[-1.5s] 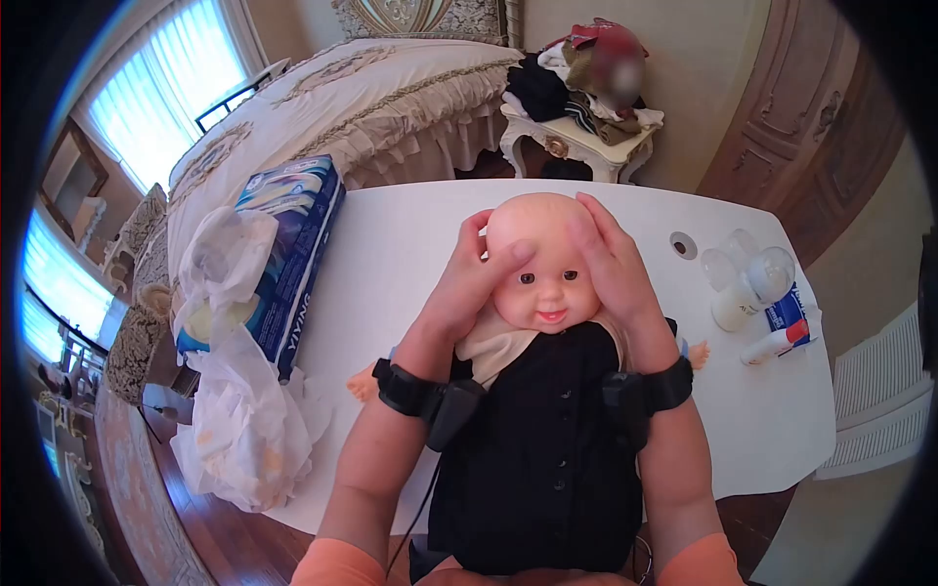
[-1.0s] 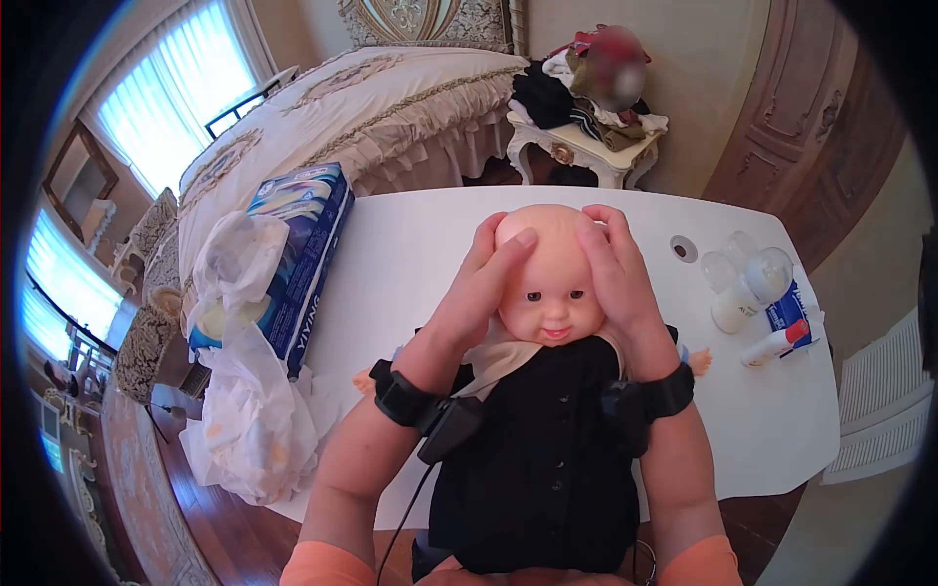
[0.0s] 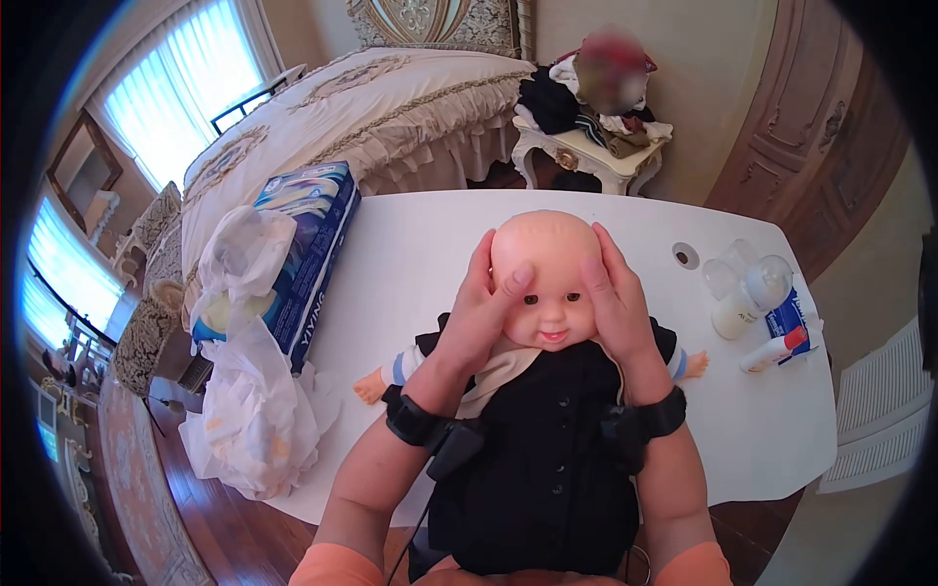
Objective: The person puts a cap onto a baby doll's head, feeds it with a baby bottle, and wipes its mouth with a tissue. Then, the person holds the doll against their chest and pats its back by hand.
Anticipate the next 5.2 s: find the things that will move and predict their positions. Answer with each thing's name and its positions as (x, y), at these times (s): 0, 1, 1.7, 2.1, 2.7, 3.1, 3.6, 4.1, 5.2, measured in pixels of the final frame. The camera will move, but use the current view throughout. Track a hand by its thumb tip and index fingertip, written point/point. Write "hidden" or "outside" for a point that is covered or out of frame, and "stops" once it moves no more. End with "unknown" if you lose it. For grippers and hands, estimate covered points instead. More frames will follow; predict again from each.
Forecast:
baby doll in a black buttoned top: (545, 400) (549, 401) (546, 396) (548, 395) (547, 388) stops
left hand: (536, 268)/(504, 230) (501, 245)/(525, 231) (505, 247)/(523, 237) (508, 235)/(520, 238) (506, 255)/(519, 250) (524, 250)/(529, 230) (565, 223)/(570, 202) (551, 213)/(562, 207) (532, 291)/(524, 250)
right hand: (580, 261)/(594, 230) (599, 247)/(595, 225) (598, 241)/(587, 236) (594, 248)/(586, 233) (548, 256)/(544, 229) (570, 230)/(563, 218) (588, 224)/(586, 213) (574, 213)/(571, 214) (601, 282)/(601, 264)

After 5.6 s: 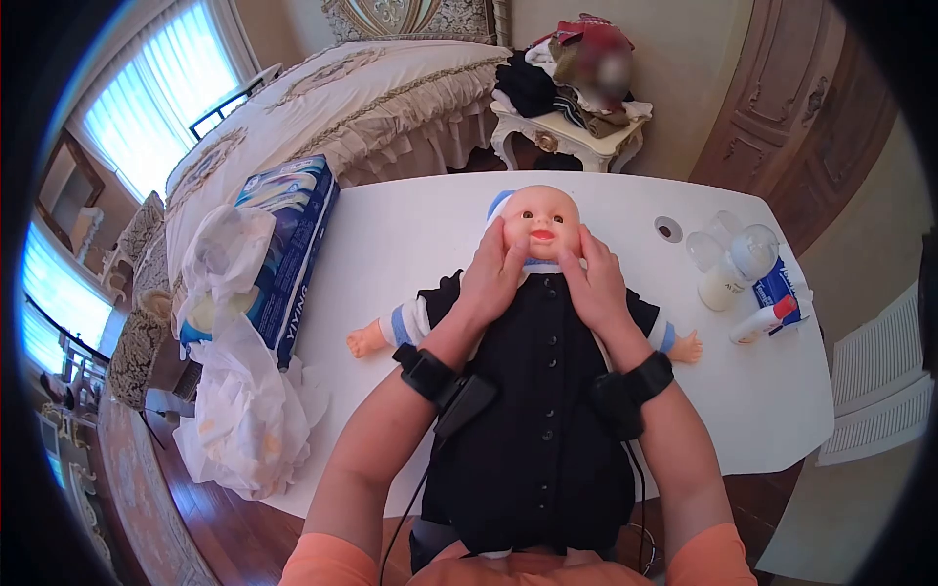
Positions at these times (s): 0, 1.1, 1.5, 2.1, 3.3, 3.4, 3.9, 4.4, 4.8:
baby doll in a black buttoned top: (535, 363) (535, 363) (534, 366) (531, 364) (520, 366) (521, 366) (516, 361) (518, 363) (524, 361)
left hand: (522, 237)/(499, 215) (524, 231)/(495, 239) (511, 232)/(490, 227) (486, 236)/(501, 241) (461, 253)/(479, 268) (464, 252)/(482, 254) (502, 284)/(480, 244) (513, 299)/(467, 245) (520, 305)/(467, 238)
right hand: (561, 254)/(581, 227) (553, 234)/(580, 235) (576, 233)/(574, 242) (574, 231)/(564, 255) (570, 240)/(554, 256) (570, 242)/(556, 259) (540, 257)/(560, 224) (570, 235)/(563, 225) (576, 236)/(541, 247)

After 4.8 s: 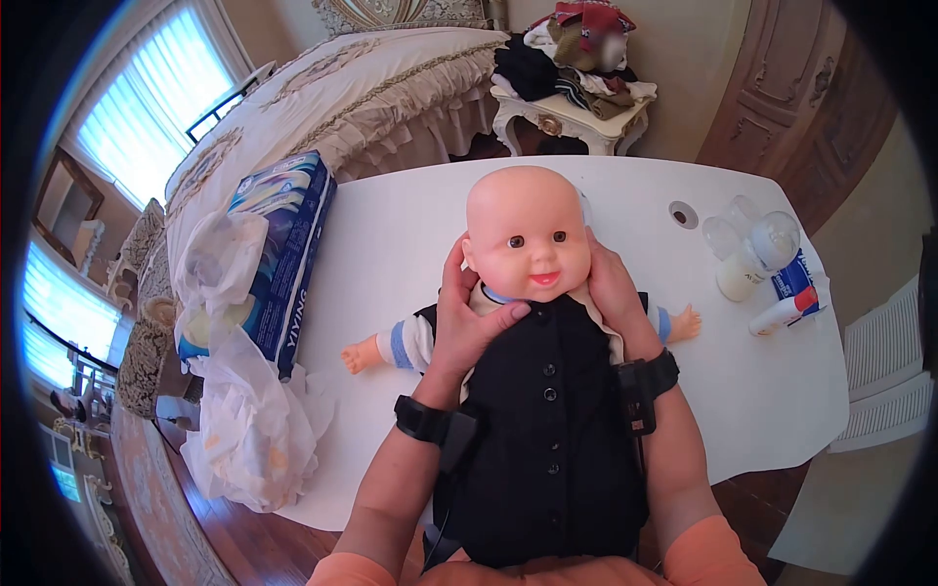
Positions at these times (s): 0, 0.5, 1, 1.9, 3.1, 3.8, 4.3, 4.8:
left hand: (533, 307)/(471, 234) (492, 264)/(453, 226) (453, 248)/(464, 226) (454, 250)/(486, 257) (489, 267)/(469, 244) (497, 276)/(491, 283) (500, 280)/(500, 281) (491, 274)/(470, 250)
right hand: (590, 227)/(552, 240) (590, 237)/(557, 223) (589, 237)/(557, 228) (585, 230)/(556, 253) (560, 262)/(567, 276) (546, 266)/(558, 268) (548, 269)/(562, 270) (564, 265)/(581, 245)

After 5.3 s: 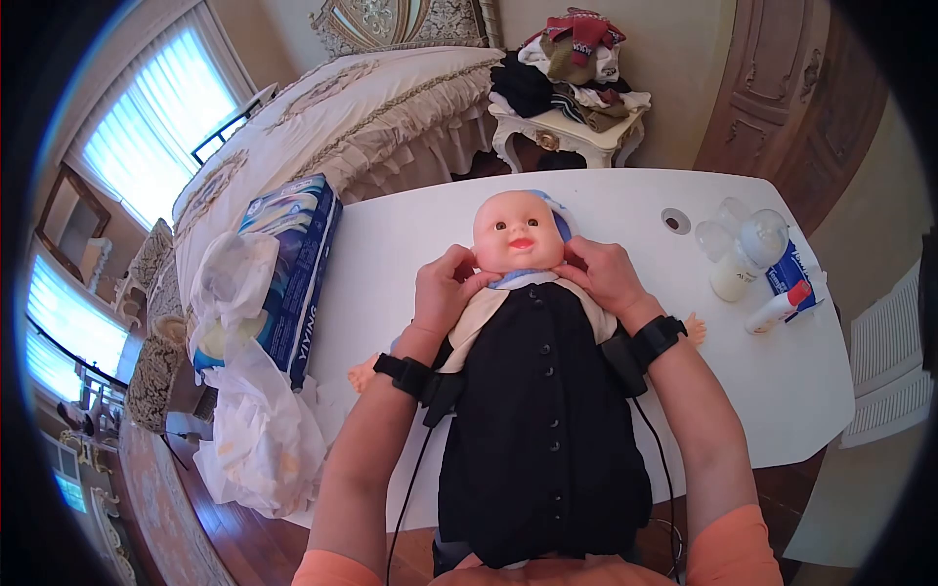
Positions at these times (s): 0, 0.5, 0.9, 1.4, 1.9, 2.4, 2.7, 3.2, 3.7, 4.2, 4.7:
left hand: (497, 277)/(473, 268) (521, 275)/(472, 269) (523, 271)/(475, 266) (529, 267)/(473, 259) (517, 260)/(469, 231) (504, 261)/(479, 230) (503, 269)/(477, 224) (502, 269)/(490, 260) (449, 240)/(478, 260) (450, 241)/(489, 243) (483, 283)/(500, 248)
right hand: (555, 269)/(571, 257) (535, 269)/(572, 263) (538, 261)/(567, 266) (532, 258)/(562, 265) (535, 250)/(559, 264) (550, 249)/(556, 263) (560, 245)/(558, 257) (565, 228)/(548, 254) (576, 229)/(555, 249) (573, 230)/(551, 210) (536, 191)/(519, 180)

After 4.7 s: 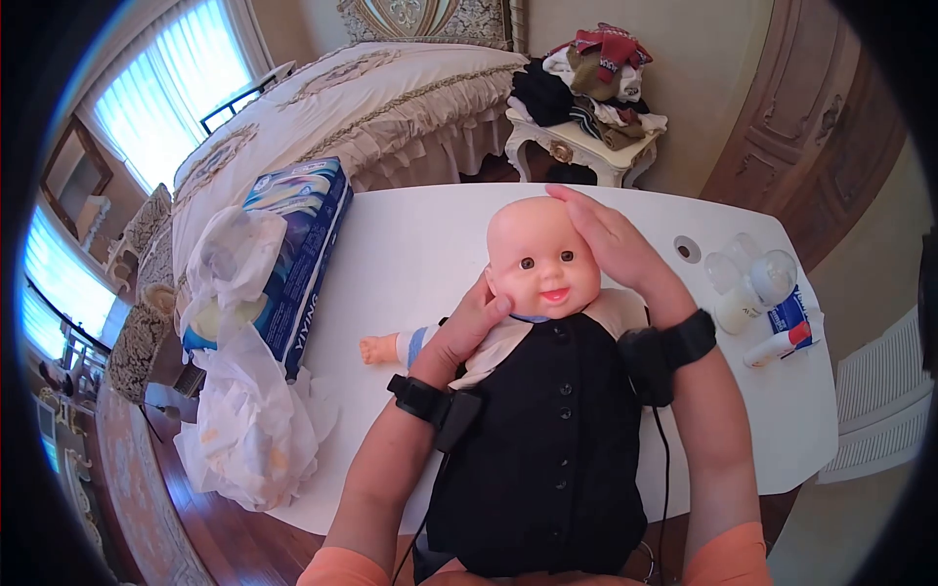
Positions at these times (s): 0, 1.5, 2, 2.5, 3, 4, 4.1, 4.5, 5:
left hand: (509, 294)/(521, 258) (531, 262)/(521, 244) (513, 275)/(514, 258) (513, 265)/(518, 262) (518, 254)/(518, 250) (518, 251)/(524, 242) (519, 258)/(521, 237) (534, 251)/(518, 236) (511, 247)/(519, 264)
right hand: (571, 206)/(551, 193) (612, 264)/(607, 257) (602, 291)/(607, 267) (608, 291)/(606, 260) (615, 268)/(600, 260) (612, 264)/(599, 260) (610, 266)/(603, 256) (586, 266)/(607, 256) (606, 255)/(599, 276)

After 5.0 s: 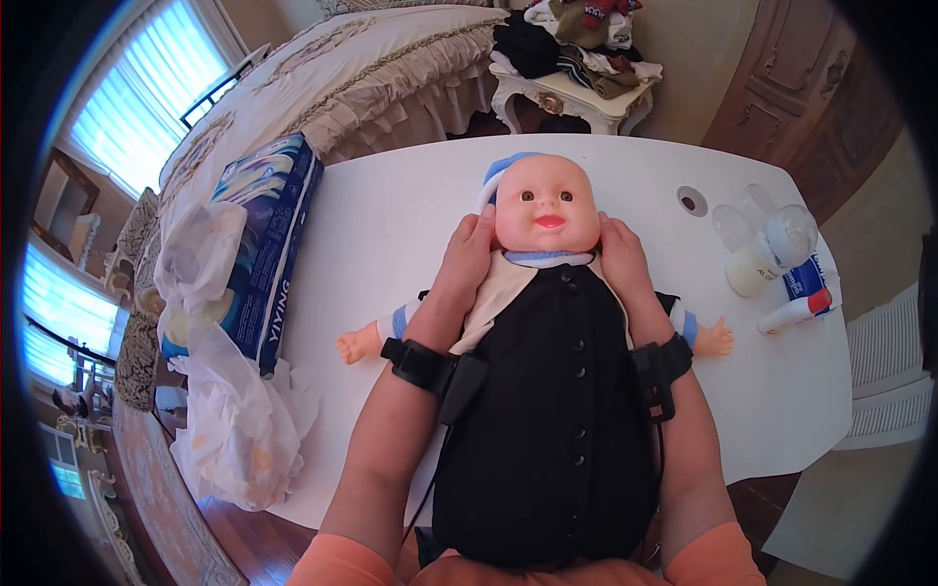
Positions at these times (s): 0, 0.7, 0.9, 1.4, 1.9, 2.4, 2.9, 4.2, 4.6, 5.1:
left hand: (487, 208)/(500, 226) (498, 221)/(507, 232) (496, 220)/(504, 230) (512, 240)/(506, 232) (535, 258)/(497, 236) (520, 231)/(495, 240) (551, 252)/(491, 238) (483, 215)/(498, 229) (487, 213)/(501, 231) (490, 215)/(505, 232)
right hand: (599, 211)/(593, 234) (604, 217)/(580, 229) (610, 207)/(581, 227) (605, 222)/(592, 230) (553, 259)/(584, 215) (584, 240)/(587, 217) (563, 249)/(592, 233) (599, 215)/(582, 231) (607, 210)/(587, 211) (623, 211)/(604, 200)

